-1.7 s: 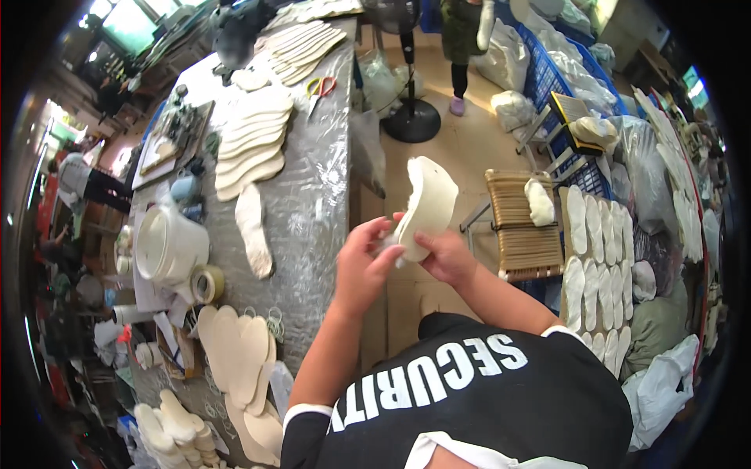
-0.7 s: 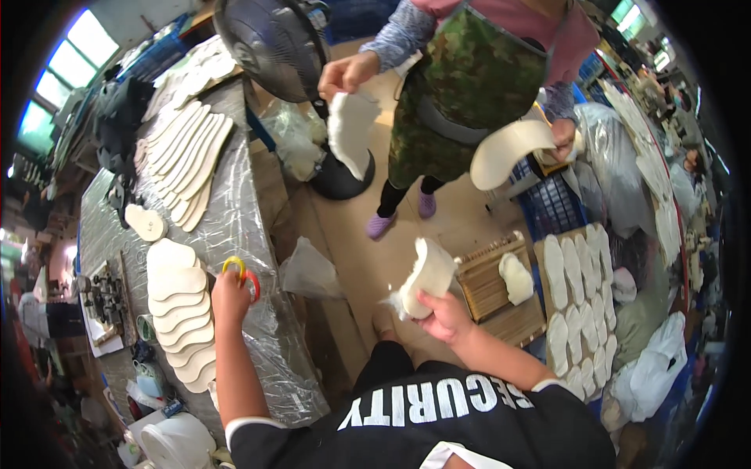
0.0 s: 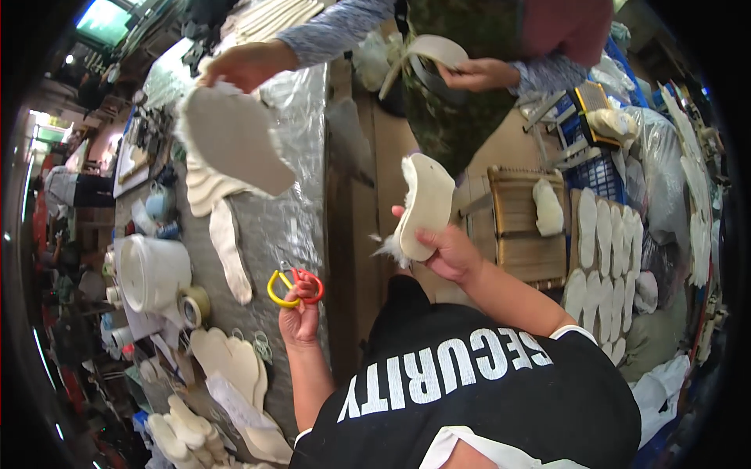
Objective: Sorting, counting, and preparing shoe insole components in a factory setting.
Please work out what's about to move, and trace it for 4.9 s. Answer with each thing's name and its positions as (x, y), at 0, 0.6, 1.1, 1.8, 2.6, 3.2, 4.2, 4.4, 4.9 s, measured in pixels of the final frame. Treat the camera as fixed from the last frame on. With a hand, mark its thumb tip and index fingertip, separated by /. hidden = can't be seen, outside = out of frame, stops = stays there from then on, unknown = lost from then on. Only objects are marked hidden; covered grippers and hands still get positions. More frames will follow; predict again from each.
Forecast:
cream fleece-lined insole: (427, 206) (457, 432) outside outside outside outside outside outside outside
red and yellow scissors: (293, 285) (394, 399) (405, 440) (425, 437) (431, 440) (359, 416) (287, 400) stops
left hand: (291, 291)/(297, 275) (397, 405)/(381, 385) (405, 444)/(392, 429) (412, 444)/(410, 433) (430, 447)/(424, 436) (369, 429)/(356, 426) (369, 468)/(357, 456) outside outside
right hand: (419, 230)/(406, 209) (446, 362)/(445, 340) (435, 428)/(434, 410) unknown

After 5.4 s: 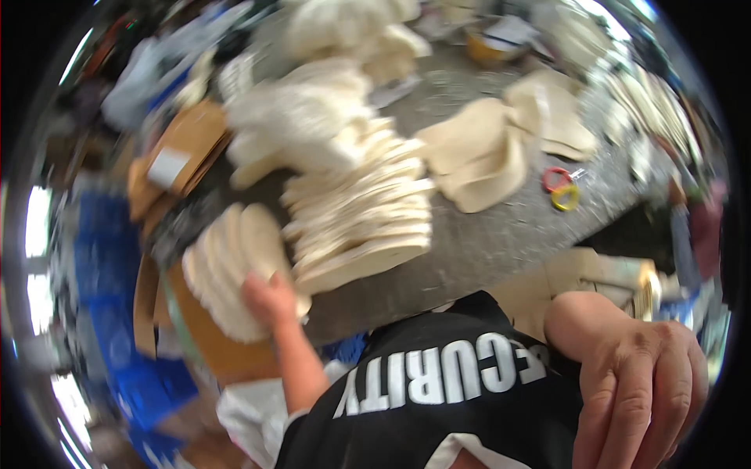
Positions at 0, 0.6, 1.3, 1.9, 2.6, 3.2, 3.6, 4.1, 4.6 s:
cream fleece-lined insole: (270, 258) (293, 261) stops
left hand: (274, 273)/(251, 270) (505, 213)/(508, 195) (573, 247)/(574, 241) (584, 239)/(583, 237) (585, 239)/(582, 238) stops

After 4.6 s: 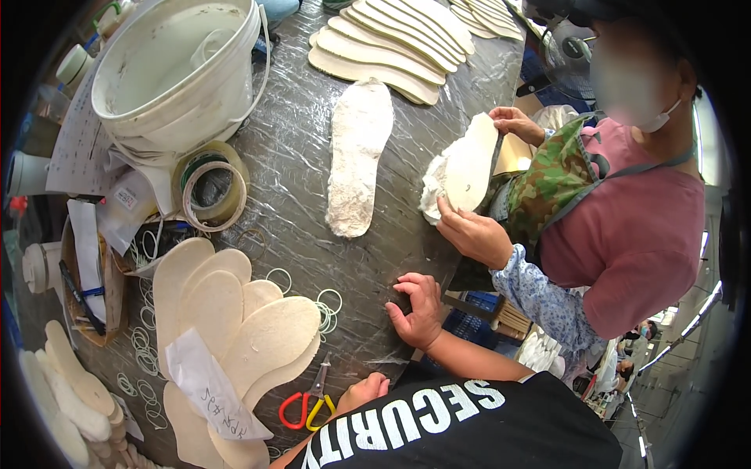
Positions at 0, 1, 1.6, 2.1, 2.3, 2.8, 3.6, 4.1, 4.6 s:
white paper slip with handwriting: (212, 388) (212, 388) (212, 388) (212, 388) (212, 388) (212, 388) (265, 407) (276, 375) (313, 394)
left hand: (387, 384)/(381, 381) (371, 375)/(368, 375) (370, 373)/(367, 373) (292, 428)/(289, 427) (321, 439)/(316, 441) outside outside (272, 452)/(254, 438) (345, 434)/(348, 423)

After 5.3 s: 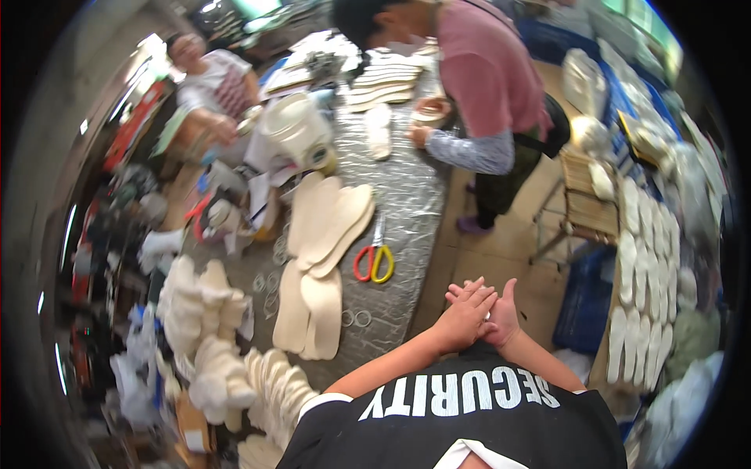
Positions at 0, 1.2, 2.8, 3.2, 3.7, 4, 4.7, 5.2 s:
red and yellow scissors: (375, 254) (291, 203) hidden hidden hidden hidden hidden hidden
white paper slip with handwriting: (486, 314) (361, 451) hidden (400, 434) outside outside hidden hidden
left hand: (486, 318)/(492, 296) (347, 441)/(355, 437) (370, 410)/(368, 392) (392, 461)/(387, 456) outside outside (226, 460)/(233, 457) (338, 425)/(342, 425)
right hand: (511, 279)/(462, 284) (304, 214)/(302, 204) (386, 402)/(361, 414) (373, 448)/(369, 447) (375, 430)/(361, 440) (382, 434)/(371, 440) (382, 452)/(374, 452) (398, 359)/(389, 360)

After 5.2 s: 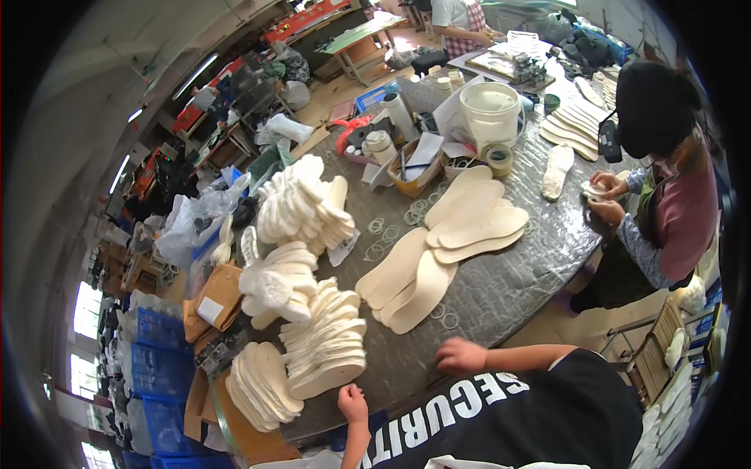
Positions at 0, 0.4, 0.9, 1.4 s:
right hand: (446, 370)/(440, 366) (507, 291)/(506, 280) (508, 298)/(507, 282) (511, 299)/(510, 279)

